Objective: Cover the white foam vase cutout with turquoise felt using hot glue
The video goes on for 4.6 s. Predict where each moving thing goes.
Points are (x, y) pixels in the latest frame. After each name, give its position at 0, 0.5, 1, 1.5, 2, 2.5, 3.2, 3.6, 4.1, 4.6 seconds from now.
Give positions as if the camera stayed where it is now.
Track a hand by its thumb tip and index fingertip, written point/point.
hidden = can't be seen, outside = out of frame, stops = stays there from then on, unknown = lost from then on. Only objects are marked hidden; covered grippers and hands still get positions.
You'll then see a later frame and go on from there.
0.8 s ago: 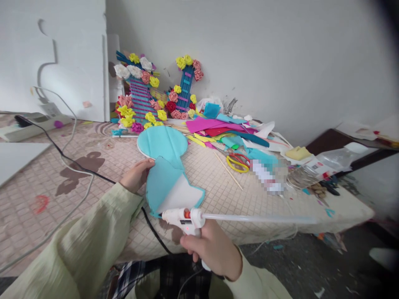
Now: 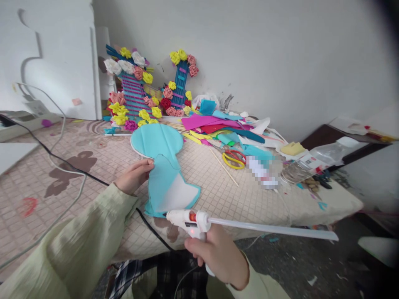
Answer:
white hot glue gun: (193, 221) (200, 224) (210, 224) (205, 227) (217, 222) (223, 216) (226, 203) (226, 200) (223, 210) (226, 198)
right hand: (190, 243)/(182, 236) (197, 245)/(187, 229) (204, 243)/(199, 236) (199, 247)/(191, 231) (210, 239)/(209, 243) (214, 229)/(215, 236) (219, 216)/(221, 225) (219, 213)/(222, 225) (217, 225)/(220, 235) (219, 212)/(223, 223)

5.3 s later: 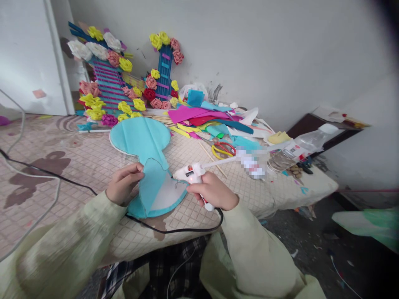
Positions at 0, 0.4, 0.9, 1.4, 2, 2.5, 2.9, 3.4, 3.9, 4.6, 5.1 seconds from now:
white hot glue gun: (191, 173) (188, 168) (185, 167) (187, 169) (190, 173) (196, 176) (200, 177) (206, 177) (205, 177) (209, 181) (211, 183)
left hand: (144, 173)/(141, 176) (140, 172)/(138, 175) (138, 171)/(135, 174) (138, 171)/(136, 174) (145, 175)/(142, 179) (147, 177)/(144, 180) (150, 179)/(146, 182) stops
right hand: (190, 190)/(197, 198) (186, 182)/(193, 190) (184, 181)/(191, 188) (187, 185)/(195, 191) (190, 191)/(196, 195) (195, 192)/(205, 199) (198, 193)/(206, 200) (204, 194)/(207, 199) (202, 193)/(210, 201) (207, 197)/(215, 203) (209, 199)/(216, 206)

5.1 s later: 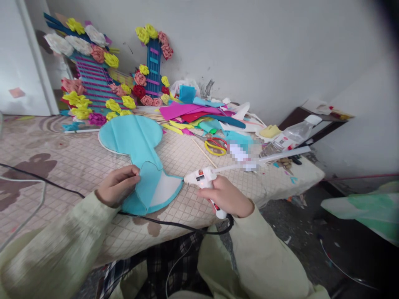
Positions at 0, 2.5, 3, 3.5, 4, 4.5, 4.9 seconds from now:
white hot glue gun: (202, 177) hidden (46, 169) stops
thin wooden stick: (204, 154) hidden (165, 219) (160, 225) (161, 227) (181, 219) (181, 218)
right hand: (201, 193)/(208, 199) (208, 189)/(204, 188) (188, 244)/(184, 245) (184, 252)/(180, 251) (185, 251)/(181, 253) (201, 241)/(197, 244) (204, 239)/(199, 243)

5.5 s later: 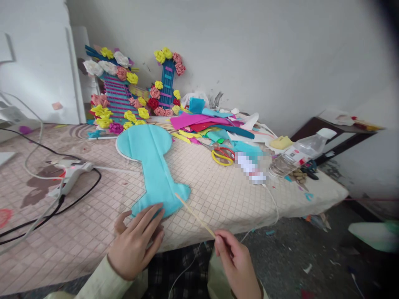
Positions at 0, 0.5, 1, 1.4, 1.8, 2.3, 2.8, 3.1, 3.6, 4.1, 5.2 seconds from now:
thin wooden stick: (196, 216) (204, 201) (199, 202) (200, 202) (201, 207) (202, 211) (205, 208) (203, 208) (197, 205) (203, 202) (211, 175)
left hand: (160, 232)/(167, 213) (162, 230)/(167, 213) (166, 220)/(169, 209) (171, 205)/(177, 189) (171, 206)/(177, 187) (171, 207)/(176, 188) (172, 207)/(176, 188) (154, 199)/(162, 183) (132, 206)/(134, 203) (143, 203)/(142, 199) unknown
right hand: (218, 240)/(213, 238) (223, 225)/(217, 222) (222, 219)/(216, 219) (223, 222)/(217, 220) (225, 225)/(219, 223) (225, 233)/(220, 231) (227, 231)/(223, 230) (226, 231)/(222, 229) (217, 227)/(214, 224) (218, 225)/(215, 221) (226, 186)/(225, 182)

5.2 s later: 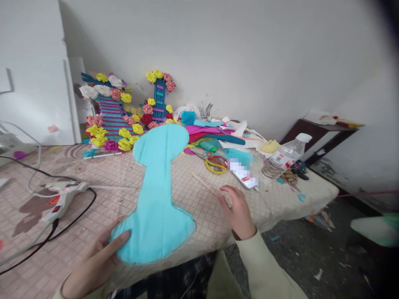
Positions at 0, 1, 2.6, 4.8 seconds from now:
thin wooden stick: (205, 185) hidden (197, 176) (197, 176)
right hand: (219, 195)/(218, 191) (166, 182)/(168, 176) (156, 183)/(157, 168) (152, 169)/(149, 157)

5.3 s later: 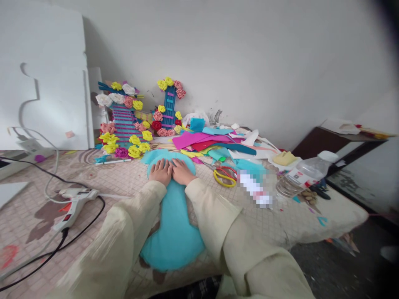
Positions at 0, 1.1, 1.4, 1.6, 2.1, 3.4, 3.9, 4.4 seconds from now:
white hot glue gun: (78, 199) (78, 199) (78, 199) (78, 199) (78, 199) (117, 203) (249, 271) (229, 222)
left hand: (171, 168)/(169, 161) (171, 169)/(168, 161) (171, 169)/(168, 161) (171, 169)/(168, 161) (166, 172)/(165, 162) (113, 249)/(117, 235) (146, 275)/(158, 237) (158, 189)/(158, 189)
right hand: (172, 169)/(170, 162) (170, 193)/(167, 181) (169, 208)/(166, 190) (169, 207)/(167, 190) (169, 208)/(166, 191) (151, 279)/(144, 261) (231, 298)/(223, 276) (221, 228)/(214, 219)

